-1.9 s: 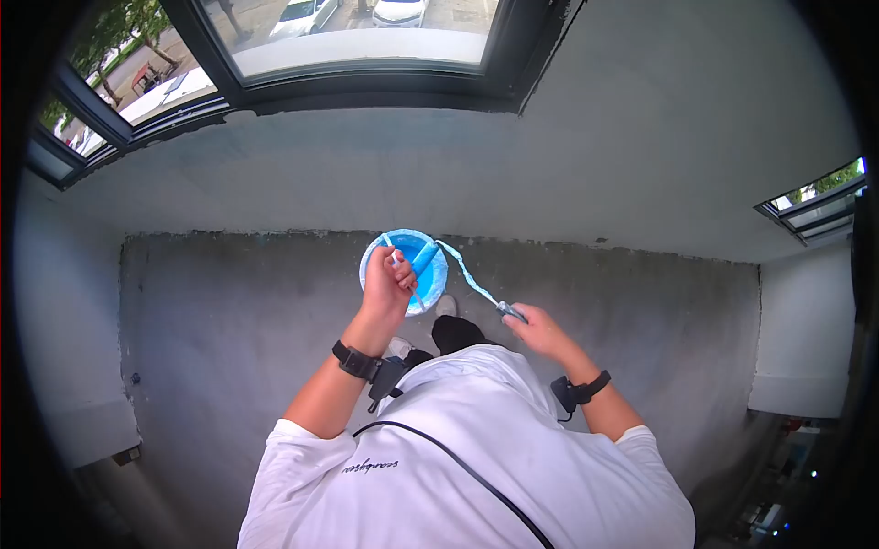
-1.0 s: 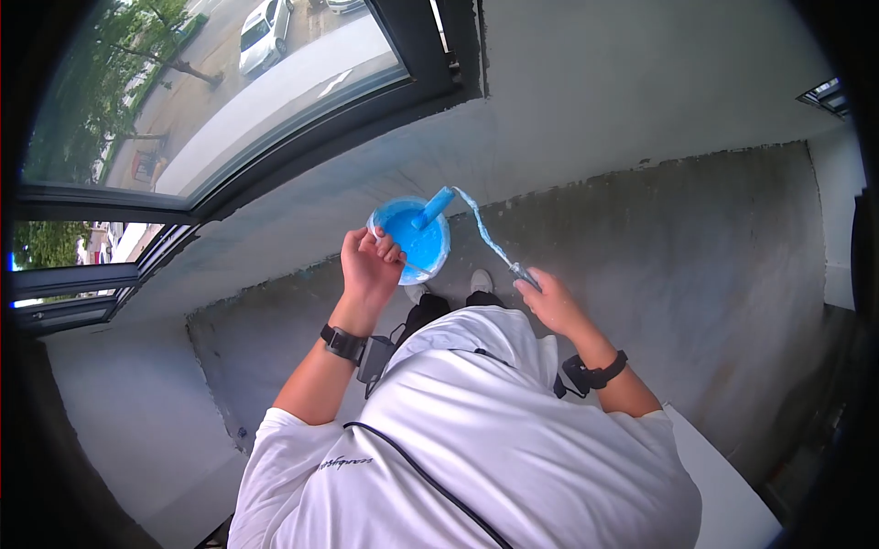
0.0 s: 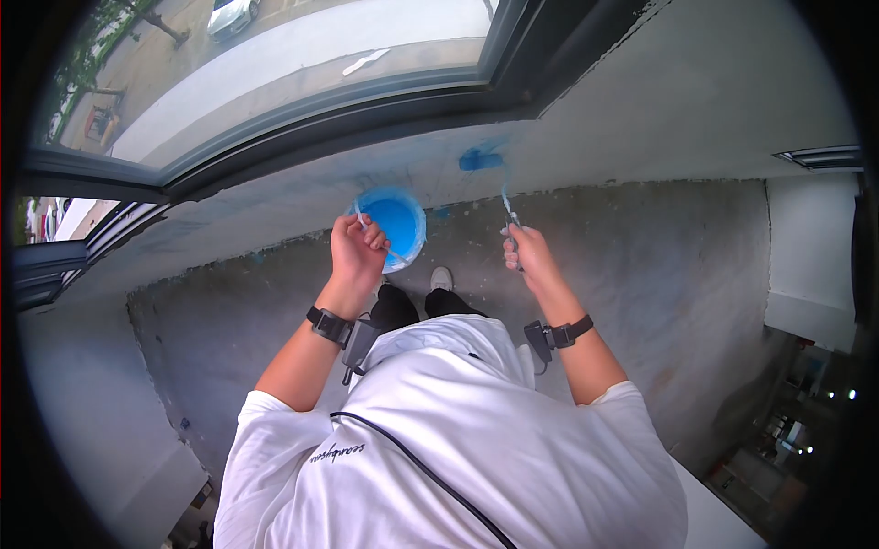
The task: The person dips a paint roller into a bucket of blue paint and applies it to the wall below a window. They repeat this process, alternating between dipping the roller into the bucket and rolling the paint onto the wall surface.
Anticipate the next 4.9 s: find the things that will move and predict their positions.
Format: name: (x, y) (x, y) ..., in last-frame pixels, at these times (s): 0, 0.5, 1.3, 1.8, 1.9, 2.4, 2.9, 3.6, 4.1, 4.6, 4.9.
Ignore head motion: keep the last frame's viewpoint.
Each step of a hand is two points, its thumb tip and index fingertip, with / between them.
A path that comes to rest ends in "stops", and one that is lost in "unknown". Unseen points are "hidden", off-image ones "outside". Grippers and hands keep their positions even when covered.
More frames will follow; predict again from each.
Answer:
small blue paint bucket: (389, 229) (340, 234) (398, 255) (405, 258) (406, 258) (400, 261) (391, 265) (392, 270) (372, 274) (351, 276) (337, 269)
paint roller: (504, 195) (515, 184) (549, 198) (572, 202) (579, 198) (585, 192) (550, 199) (570, 201) (537, 208) (539, 203) (563, 206)
left hand: (357, 215)/(365, 224) (301, 226)/(309, 233) (346, 249)/(358, 258) (351, 247)/(363, 256) (353, 247)/(364, 256) (351, 253)/(362, 261) (345, 260)/(355, 269) (347, 263)/(357, 270) (337, 266)/(347, 273) (320, 263)/(330, 269) (310, 254)/(320, 261)
right hand: (511, 225)/(505, 235) (532, 220)/(523, 229) (552, 225)/(544, 233) (581, 239)/(570, 245) (588, 242)/(577, 248) (593, 250)/(580, 255) (555, 234)/(546, 241) (578, 257)/(564, 264) (546, 245)/(536, 254) (559, 246)/(549, 256) (589, 263)/(574, 271)

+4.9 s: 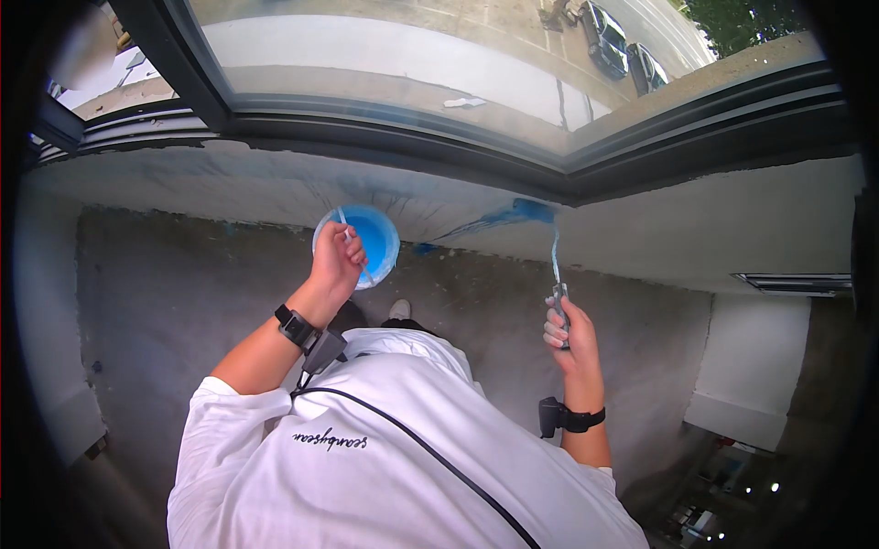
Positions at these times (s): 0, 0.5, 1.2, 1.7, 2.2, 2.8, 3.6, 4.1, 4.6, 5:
small blue paint bucket: (363, 246) (361, 242) (373, 249) (371, 245) (367, 248) (376, 255) (277, 314) (269, 378) (248, 378) (231, 349)
paint roller: (555, 251) (530, 252) (536, 250) (557, 248) (503, 245) (550, 250) (570, 256) (526, 251) (581, 256) (577, 255)
left hand: (345, 224)/(350, 234) (342, 221)/(346, 230) (347, 224)/(351, 234) (341, 224)/(346, 233) (339, 229)/(345, 239) (339, 234)/(343, 244) (236, 301)/(245, 312) (217, 382)/(229, 390) (207, 380)/(218, 386) (193, 358)/(203, 364)
right hand: (565, 299)/(551, 303) (535, 286)/(525, 293) (544, 283)/(533, 289) (561, 299)/(550, 305) (504, 264)/(497, 272) (549, 294)/(536, 296) (569, 294)/(557, 299) (523, 273)/(514, 279) (583, 300)/(569, 303) (582, 300)/(568, 302)

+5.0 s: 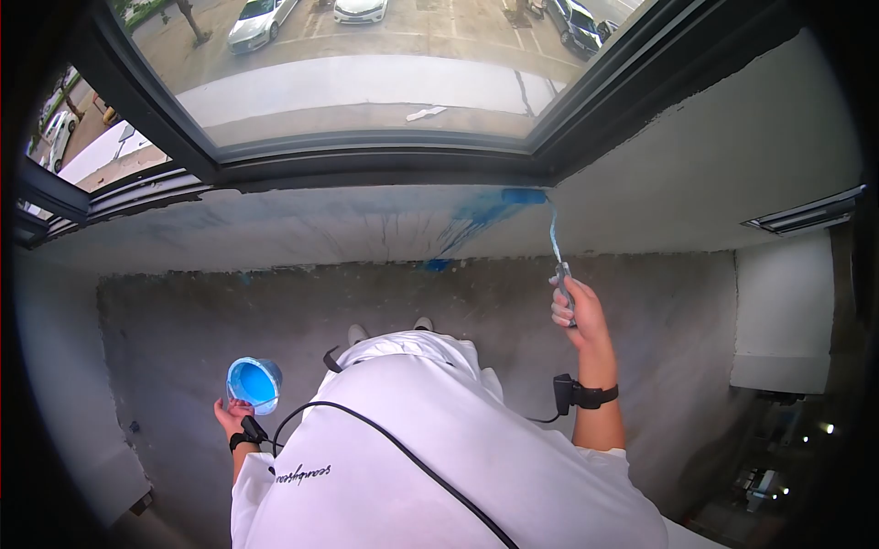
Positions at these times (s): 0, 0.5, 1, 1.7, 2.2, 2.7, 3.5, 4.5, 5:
small blue paint bucket: (254, 386) (266, 390) (259, 389) (243, 365) (245, 326) (232, 316) (227, 328) (236, 321) (238, 321)
paint roller: (552, 232) (528, 240) (484, 249) (464, 254) (379, 267) (292, 306) (277, 316) (299, 321) (316, 311)
left hand: (219, 397)/(229, 402) (226, 391)/(237, 397) (227, 392)/(238, 397) (222, 357)/(227, 364) (226, 318)/(233, 325) (214, 303)/(228, 312) (204, 318)/(220, 322) (188, 312)/(212, 312) (186, 316)/(211, 315)
right hand: (568, 276)/(554, 281) (544, 284)/(531, 292) (495, 275)/(487, 284) (479, 295)/(471, 306) (406, 320)/(409, 324) (337, 340)/(347, 334) (322, 343)/(331, 333) (350, 356)/(354, 343) (359, 352)/(363, 340)

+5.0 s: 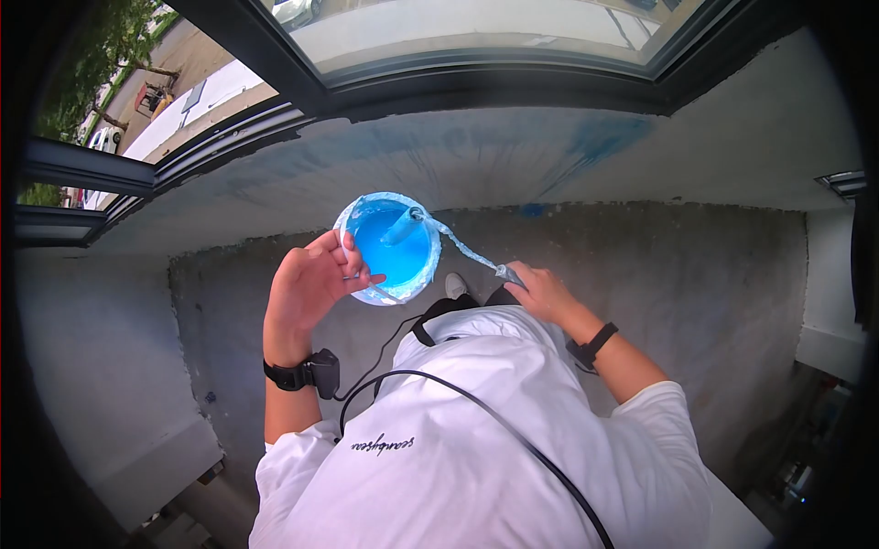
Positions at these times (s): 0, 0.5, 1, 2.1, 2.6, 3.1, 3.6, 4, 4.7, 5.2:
small blue paint bucket: (389, 248) (391, 247) (391, 248) (382, 255) (377, 257) (370, 262) (376, 264) (381, 279) (347, 286) (352, 285)
right hand: (508, 285)/(510, 271) (505, 285)/(506, 271) (506, 287)/(507, 273) (500, 288)/(503, 274) (503, 289)/(506, 274) (504, 291)/(507, 276) (508, 297)/(511, 282) stops

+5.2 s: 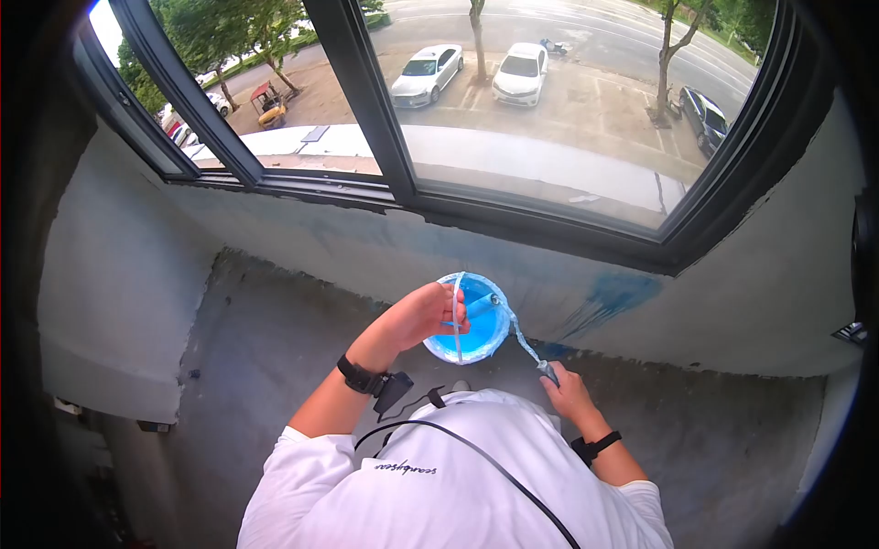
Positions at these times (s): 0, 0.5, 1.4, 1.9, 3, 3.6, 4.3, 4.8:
small blue paint bucket: (466, 317) (474, 323) (443, 330) (367, 386) (364, 398) (364, 399) (364, 414) (364, 399)
paint roller: (518, 331) (526, 337) (634, 318) (609, 321) (653, 290) (647, 291) (643, 284) (674, 284)
left hand: (446, 285)/(464, 300) (447, 286)/(464, 303) (423, 308)/(427, 319) (348, 374)/(349, 382) (326, 390)/(337, 398) (322, 391)/(333, 398) (319, 405)/(332, 412) (320, 391)/(332, 398)
right hand: (544, 378)/(547, 368) (544, 389)/(549, 381) (633, 362)/(624, 369) (615, 346)/(606, 354) (658, 323)/(649, 329) (650, 322)/(641, 329) (648, 312)/(639, 316) (679, 318)/(670, 324)

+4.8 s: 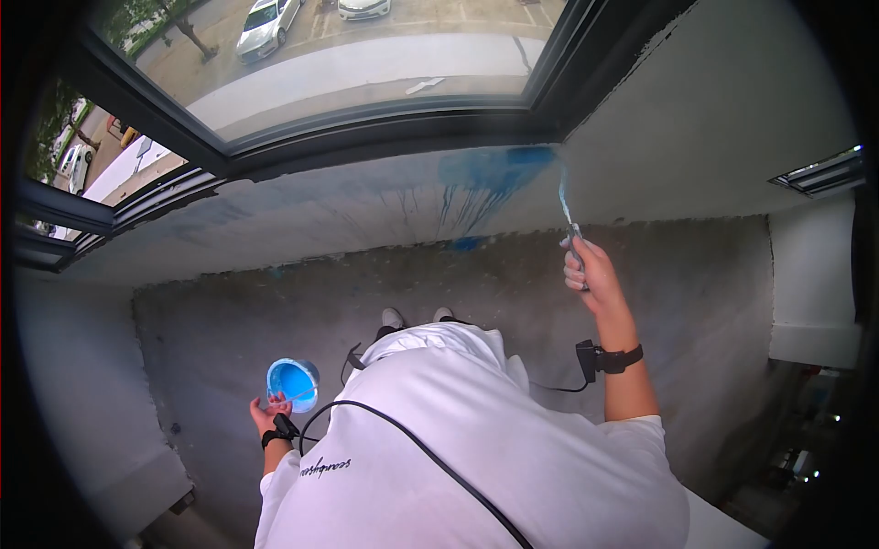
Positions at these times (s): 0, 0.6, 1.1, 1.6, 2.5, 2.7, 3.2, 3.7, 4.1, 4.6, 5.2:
small blue paint bucket: (293, 384) (295, 402) (289, 418) (288, 412) (235, 386) (231, 377) (250, 395) (256, 387) (265, 392) stops
paint roller: (563, 194) (533, 202) (500, 210) (498, 209) (446, 223) (452, 226) (478, 228) (475, 217) (474, 219) (486, 207) (486, 204)
left hand: (255, 397)/(267, 398) (251, 417)/(264, 417) (243, 431)/(257, 432) (249, 430)/(261, 428) (214, 390)/(223, 394) (209, 383)/(219, 386) (219, 397)/(229, 401) (223, 396)/(234, 399) (225, 400)/(237, 403) (235, 407)/(247, 410) (233, 405)/(245, 408)
right hand: (576, 238)/(565, 246) (543, 234)/(534, 241) (505, 228)/(500, 236) (505, 232)/(501, 239) (460, 256)/(454, 268) (470, 271)/(460, 284) (485, 262)/(480, 275) (479, 256)/(475, 267) stops

